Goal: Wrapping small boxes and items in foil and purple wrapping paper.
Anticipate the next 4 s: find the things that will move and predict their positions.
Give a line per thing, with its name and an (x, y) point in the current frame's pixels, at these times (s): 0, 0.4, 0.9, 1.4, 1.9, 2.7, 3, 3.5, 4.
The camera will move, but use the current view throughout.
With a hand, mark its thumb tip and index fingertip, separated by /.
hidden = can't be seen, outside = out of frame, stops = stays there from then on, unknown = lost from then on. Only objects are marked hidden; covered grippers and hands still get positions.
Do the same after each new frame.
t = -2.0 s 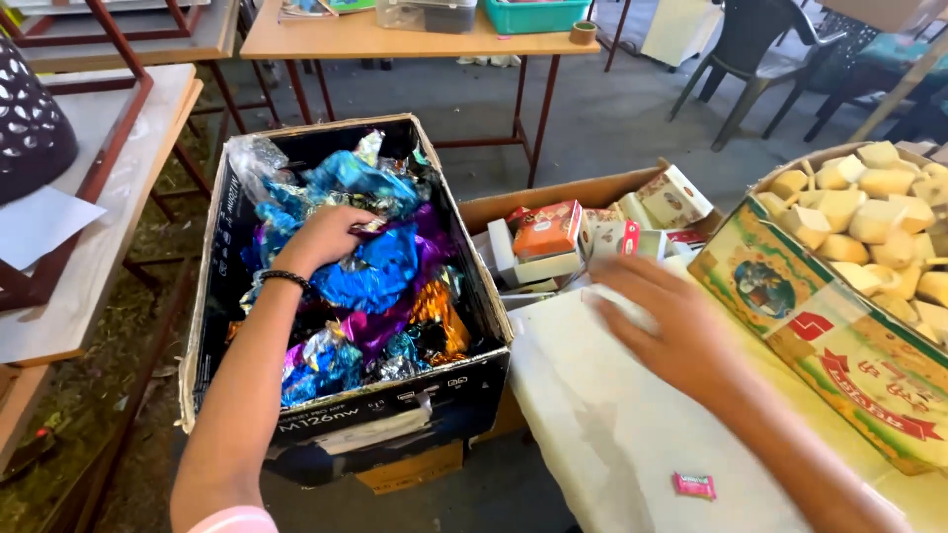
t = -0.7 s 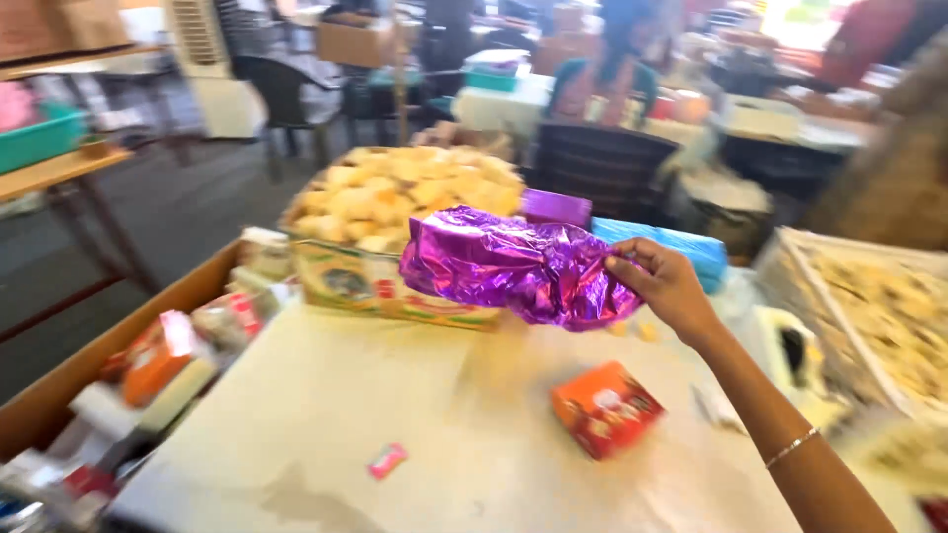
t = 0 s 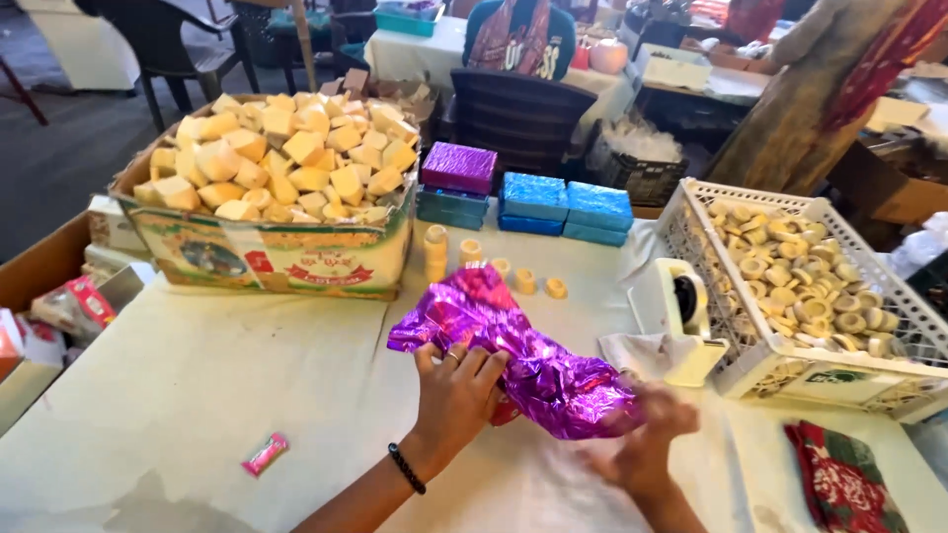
purple foil wrapping sheet: (511, 352) (509, 372) (506, 376) (511, 379) (514, 346) (522, 381) (521, 383) (486, 374) (497, 363)
left hand: (498, 380)/(505, 351) (482, 400)/(491, 379) (482, 400)/(491, 384) (483, 409)/(494, 399) (488, 402)/(501, 387) (504, 421)/(511, 409) (502, 420)/(509, 406) (449, 377)/(458, 364) (452, 380)/(462, 368)
right hand: (590, 426)/(627, 380) (564, 433)/(549, 420) (572, 438)/(556, 426) (569, 449)/(558, 440) (573, 430)/(593, 414) (545, 441)/(545, 435) (548, 450)/(549, 447) (580, 459)/(582, 457) (618, 417)/(613, 421)

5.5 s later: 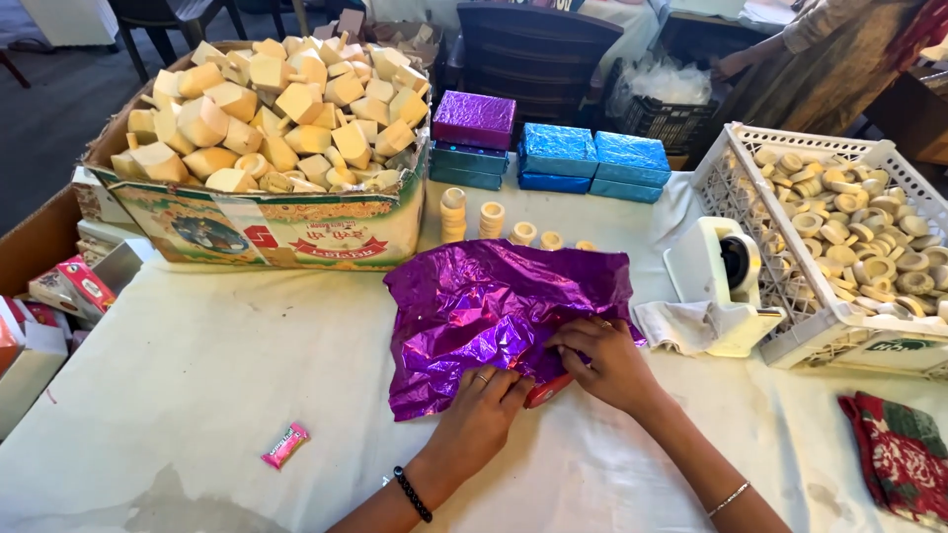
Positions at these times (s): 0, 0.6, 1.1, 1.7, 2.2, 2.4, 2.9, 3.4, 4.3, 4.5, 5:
left hand: (511, 409)/(527, 384) (521, 424)/(536, 391) (518, 446)/(543, 394) (506, 462)/(543, 394) (509, 458)/(545, 394) (509, 459)/(544, 396) (506, 459)/(540, 396) (500, 459)/(543, 395) (508, 479)/(545, 393) stops
right hand: (568, 355)/(552, 343) (551, 393)/(552, 373) (549, 388)/(546, 372) (548, 385)/(547, 371) (544, 378)/(548, 371) (549, 374)/(552, 371) (555, 374)/(556, 374) (560, 368)/(559, 374) (550, 396)/(549, 370) (550, 389)/(547, 369) (553, 368)/(554, 364)

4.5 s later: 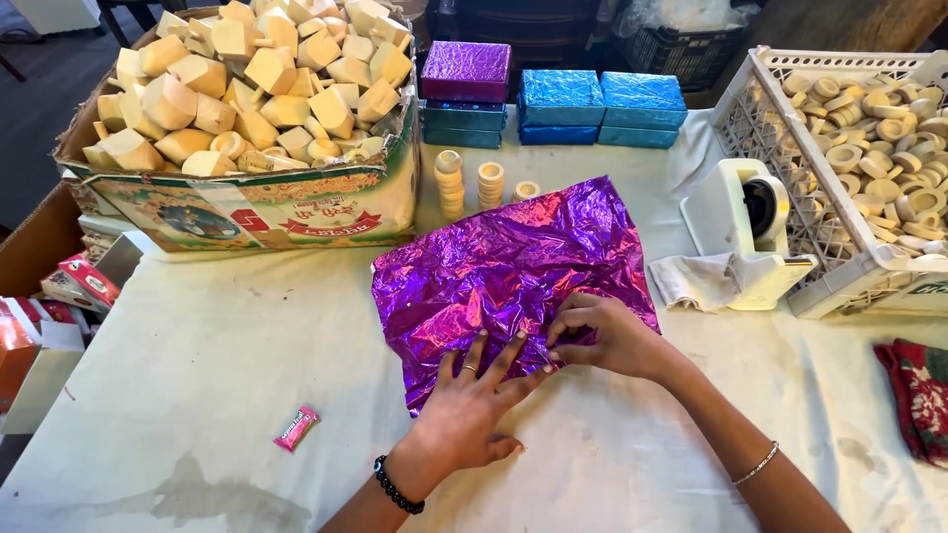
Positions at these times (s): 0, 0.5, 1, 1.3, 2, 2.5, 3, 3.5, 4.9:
right hand: (557, 364)/(553, 343) (559, 341)/(561, 337) (581, 308)/(576, 315) (690, 245)/(676, 251) (942, 230)/(947, 226) (939, 284)/(911, 238) outside/(903, 237) (922, 287)/(900, 240) outside/(883, 243)

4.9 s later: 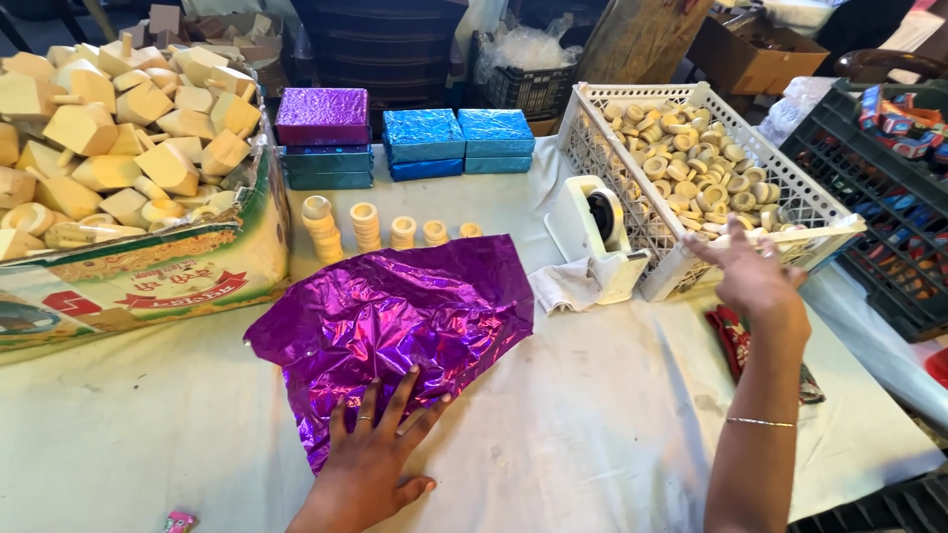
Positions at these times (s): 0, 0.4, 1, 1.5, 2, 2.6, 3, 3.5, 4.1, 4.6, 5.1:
purple foil wrapping sheet: (397, 332) (394, 323) (426, 355) (438, 364) (480, 356) (488, 367) (368, 351) (344, 338) (400, 395) (496, 367) (467, 371)
small orange and white box: hidden hidden hidden hidden hidden (401, 331) (426, 338) (454, 345) (505, 293) (470, 302) (459, 351)
left hand: (431, 489)/(444, 396) (433, 458)/(428, 372) (288, 376)/(264, 357) (273, 369)/(262, 349) (360, 390)/(370, 376) (388, 400)/(399, 384) (241, 352)/(247, 357) (397, 462)/(408, 428) (434, 370)/(400, 327) (466, 407)/(436, 374) (426, 460)/(420, 401)
right hand: (742, 292)/(689, 238) (569, 313)/(576, 231) (529, 298)/(527, 305) (538, 289)/(534, 295) (551, 283)/(564, 266) (423, 436)/(421, 421) (465, 361)/(464, 347) (475, 397)/(449, 321) (545, 277)/(531, 286) (511, 325)/(507, 284) (503, 368)/(484, 330)

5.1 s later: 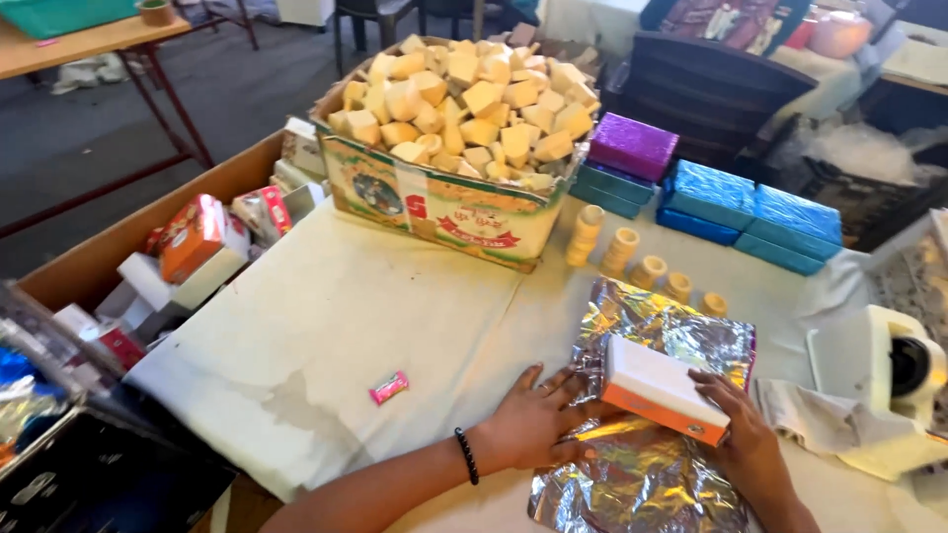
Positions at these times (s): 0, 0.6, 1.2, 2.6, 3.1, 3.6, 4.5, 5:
purple foil wrapping sheet: (649, 415) (642, 441) (649, 450) (633, 447) (661, 446) (661, 446) (654, 449) (654, 465)
small orange and white box: (664, 389) (647, 412) (648, 412) (664, 427) (685, 426) (680, 429) (690, 434) (690, 434)
left hand: (588, 458)/(605, 408) (571, 387)/(559, 363) (581, 380)/(573, 357) (583, 344)/(578, 339) outside unknown
right hand: (695, 432)/(700, 386) (714, 444)/(678, 394) (659, 432)/(658, 384) (656, 443)/(657, 394) (676, 445)/(674, 399) (678, 443)/(675, 397) (757, 399)/(749, 377) (750, 438)/(749, 408)

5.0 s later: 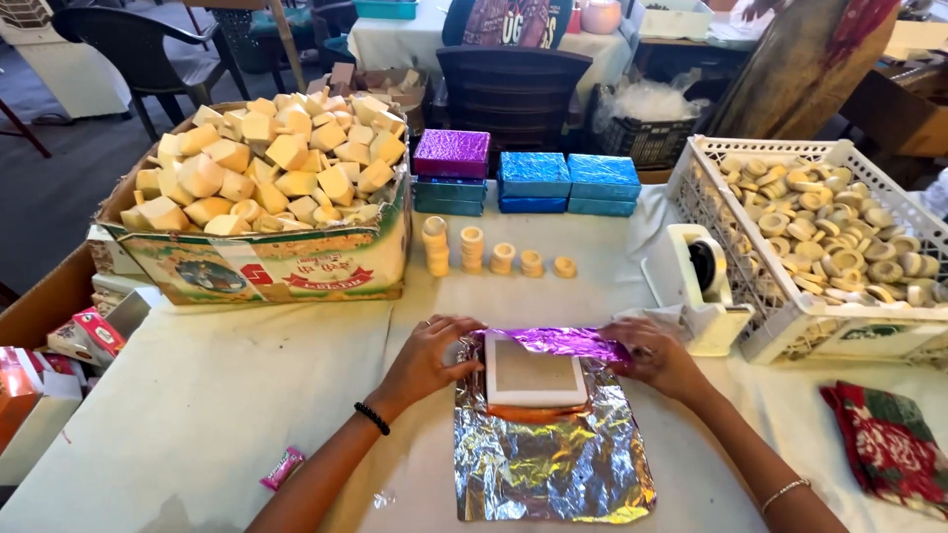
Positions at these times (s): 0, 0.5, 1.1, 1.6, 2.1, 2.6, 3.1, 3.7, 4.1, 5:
purple foil wrapping sheet: (548, 422) (545, 424) (541, 423) (533, 374) (532, 374) (532, 373) (529, 375) (517, 367) (523, 376) (526, 378)
small orange and white box: (535, 376) (535, 376) (533, 407) hidden hidden hidden hidden hidden hidden hidden
left hand: (475, 362)/(479, 335) (468, 403)/(477, 389) (502, 419)/(511, 385) (490, 422)/(503, 389) (478, 402)/(480, 392) (478, 385)/(478, 372) (476, 368)/(453, 338) (459, 331)/(439, 333) (503, 366)/(491, 337) (497, 352)/(482, 344)
right hand: (615, 365)/(606, 340) (624, 402)/(609, 390) (605, 517)/(593, 498) (597, 373)/(590, 361) (588, 387)/(579, 362) (579, 351)/(579, 345) (568, 359)/(565, 339) (561, 359)/(560, 341) (565, 356)/(559, 333) (563, 339)/(558, 333)

